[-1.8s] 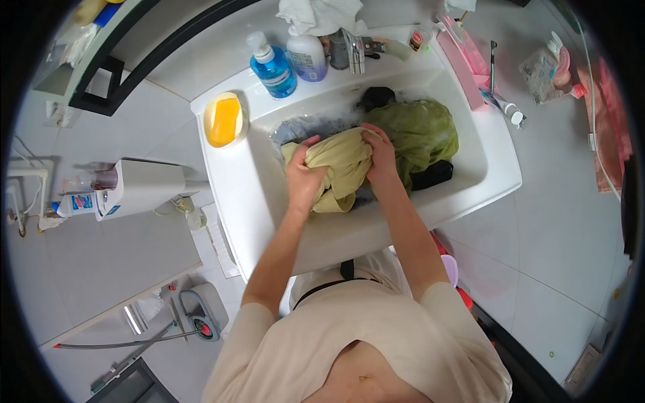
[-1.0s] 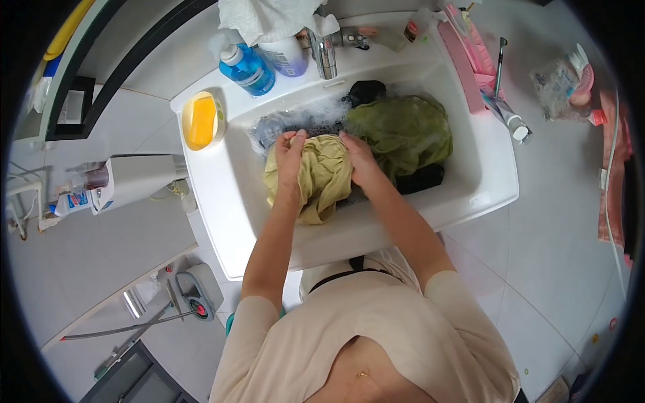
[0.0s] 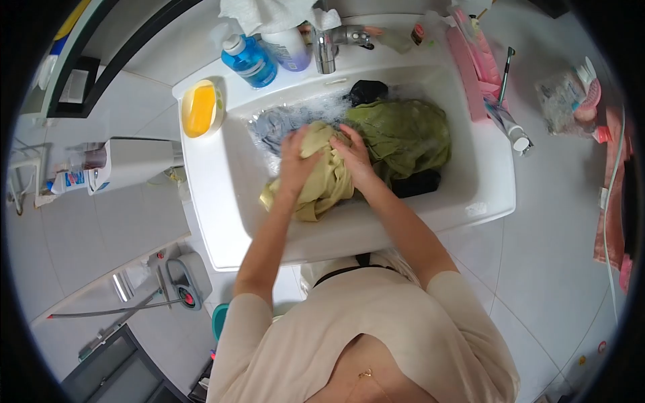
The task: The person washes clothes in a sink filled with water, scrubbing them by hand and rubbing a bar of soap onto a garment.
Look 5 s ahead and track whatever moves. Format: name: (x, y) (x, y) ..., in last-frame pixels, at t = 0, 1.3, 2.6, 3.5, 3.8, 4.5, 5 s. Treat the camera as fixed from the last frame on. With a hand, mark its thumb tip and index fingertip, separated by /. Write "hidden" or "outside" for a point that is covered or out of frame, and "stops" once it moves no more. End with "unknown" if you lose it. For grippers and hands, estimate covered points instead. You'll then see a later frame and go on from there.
pale yellow garment: (317, 176) (306, 159) (314, 167) (302, 163) (303, 163) (311, 164) (307, 179)
blue-gray garment: (279, 127) (279, 127) (279, 127) (279, 127) (279, 127) (279, 127) (296, 123)
left hand: (320, 152)/(307, 129) (298, 135)/(297, 125) (299, 136)/(293, 137) (294, 137)/(283, 116) (294, 142)/(289, 138) (298, 122)/(294, 123) (290, 153)/(287, 138)
right hand: (333, 137)/(340, 127) (322, 124)/(325, 118) (314, 126)/(322, 120) (294, 130)/(303, 102) (299, 134)/(305, 123) (328, 140)/(327, 138) (300, 147)/(308, 130)

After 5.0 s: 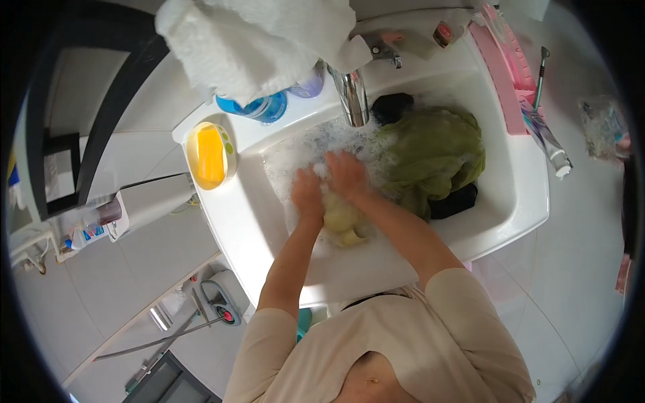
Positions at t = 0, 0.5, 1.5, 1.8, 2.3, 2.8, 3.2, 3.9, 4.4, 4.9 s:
pale yellow garment: (341, 217) (353, 204) (340, 202) (344, 197) (346, 212) (345, 212) (343, 196) (346, 233) stops
olive green garment: (433, 156) (433, 156) (433, 156) (433, 156) (433, 156) (433, 156) (432, 164) (335, 190) (326, 162) (345, 171)
blue-gray garment: (314, 152) (339, 149) (332, 148) (330, 148) (342, 170) (331, 170) (330, 157) hidden hidden hidden
left hand: (315, 181)/(310, 166) (343, 164)/(339, 150) (321, 181)/(319, 170) (319, 159)/(316, 151) (305, 177)/(299, 163) (326, 191)/(320, 170) (317, 172)/(312, 160) (271, 209)/(260, 186) (322, 170)/(314, 158) (333, 147)/(326, 145)
right hand: (326, 176)/(331, 155) (351, 135)/(339, 138) (327, 167)/(332, 151) (338, 142)/(342, 140) (365, 179)/(371, 155) (337, 171)/(336, 152) (420, 153)/(425, 124) (311, 234)/(305, 204) (341, 165)/(342, 153) (360, 137)/(360, 127)

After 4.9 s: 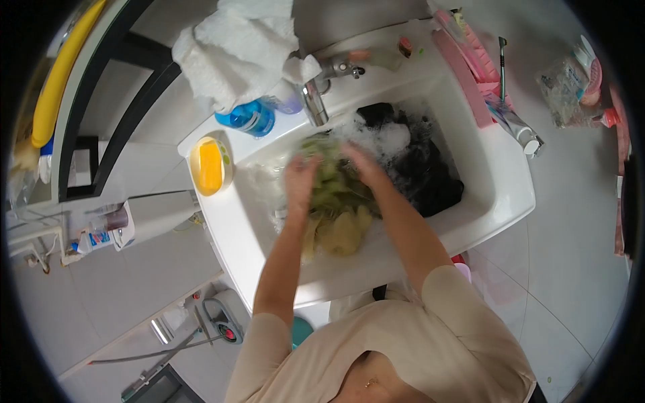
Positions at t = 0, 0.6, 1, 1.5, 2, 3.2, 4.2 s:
olive green garment: (333, 181) (325, 196) (329, 202) (324, 172) (327, 176) (310, 183) (327, 171)
left hand: (316, 156)/(311, 156) (321, 179)/(308, 157) (304, 173)/(302, 157) (306, 174)/(301, 154) (325, 193)/(313, 162) (301, 211)/(286, 189) (320, 154)/(318, 151)
right hand: (341, 148)/(343, 139) (330, 175)/(323, 146) (331, 172)/(331, 155) (333, 164)/(333, 132) (338, 186)/(334, 162) (321, 192)/(316, 174) (336, 152)/(338, 154)

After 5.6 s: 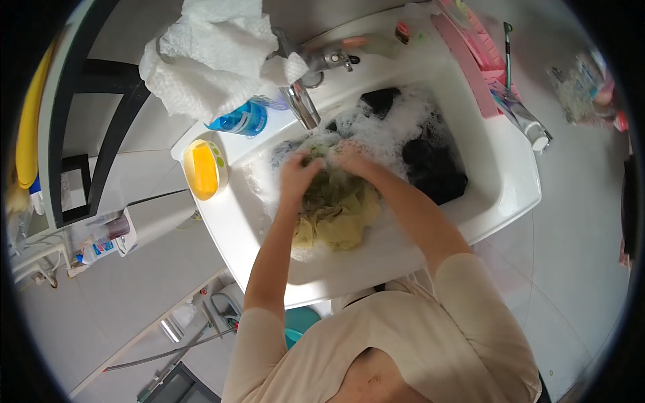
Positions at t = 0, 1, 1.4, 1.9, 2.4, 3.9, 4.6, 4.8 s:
olive green garment: (328, 181) (333, 200) stops
blue-gray garment: (292, 151) (307, 163) (310, 161) (296, 171) (304, 153) (316, 144) (296, 188) (312, 177)
left hand: (313, 161)/(306, 157) (319, 175)/(316, 171) (302, 154)/(290, 156) (269, 160)/(273, 155) (282, 166)/(276, 168) (303, 162)/(302, 160) (255, 196)/(242, 175) (264, 182)/(257, 172)
right hand: (332, 162)/(339, 157) (333, 172)/(336, 168) (328, 151)/(328, 149) (315, 152)/(322, 135) (319, 136)/(327, 131) (323, 159)/(327, 148) (339, 166)/(343, 135) (349, 153)/(348, 139)

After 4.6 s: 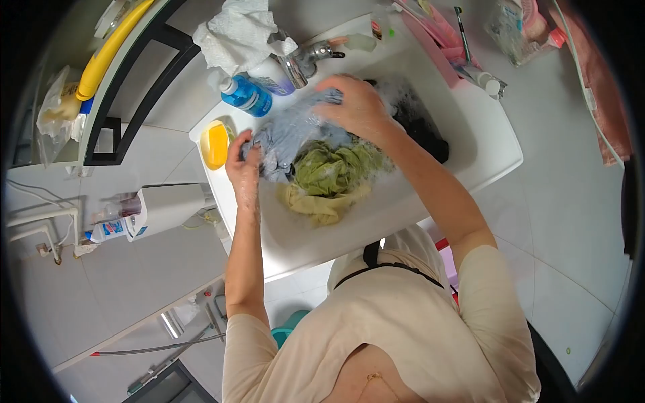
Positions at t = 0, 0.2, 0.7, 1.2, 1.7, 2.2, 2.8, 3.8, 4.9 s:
olive green garment: (335, 168) (335, 168) (335, 168) (335, 168) (335, 168) (331, 173) (315, 151) stops
blue-gray garment: (290, 131) (307, 141) (335, 126) (330, 124) (295, 133) stops
black garment: (418, 126) (418, 126) (418, 126) (418, 126) (418, 126) (418, 126) (425, 137) (403, 107) (378, 129)
left hand: (259, 148)/(250, 131) (268, 151)/(262, 145) (343, 123)/(334, 123) (332, 125)/(325, 129) (319, 166)/(306, 141) (320, 159)/(313, 152) (351, 123)/(347, 103) (341, 98)/(341, 89) (345, 107)/(349, 108)
right hand: (320, 109)/(323, 89) (336, 121)/(336, 112) (334, 113)/(330, 118) (336, 110)/(327, 116) (328, 155)/(325, 129) (320, 144)/(322, 133) (382, 128)/(396, 103) (364, 136)/(360, 127) (398, 103)/(405, 100)

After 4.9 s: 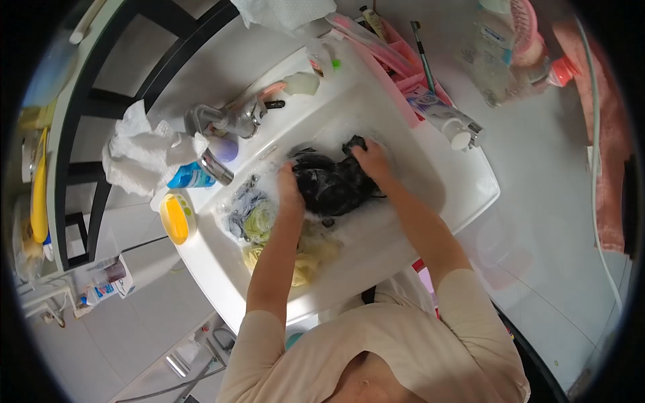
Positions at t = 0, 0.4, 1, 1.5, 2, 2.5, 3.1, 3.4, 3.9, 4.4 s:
black garment: (333, 181) (350, 192) (344, 179) (341, 176) (347, 190) (356, 200) (345, 198) (343, 199) (352, 193) (342, 193)
left hand: (294, 160)/(300, 158) (313, 182)/(316, 159) (338, 173)/(328, 160) (328, 170)/(322, 168) (341, 146)/(335, 146) (338, 194)/(330, 189) (311, 160)/(319, 166) (292, 178)/(303, 169) (339, 181)/(324, 163) (315, 174)/(300, 162)
right hand: (352, 148)/(361, 139) (369, 145)/(359, 135) (346, 175)/(348, 147) (335, 149)/(338, 143) (361, 211)/(351, 190) (344, 179)/(341, 169) (327, 158)/(334, 152) (322, 204)/(318, 187) (342, 169)/(337, 151) (330, 154)/(337, 148)

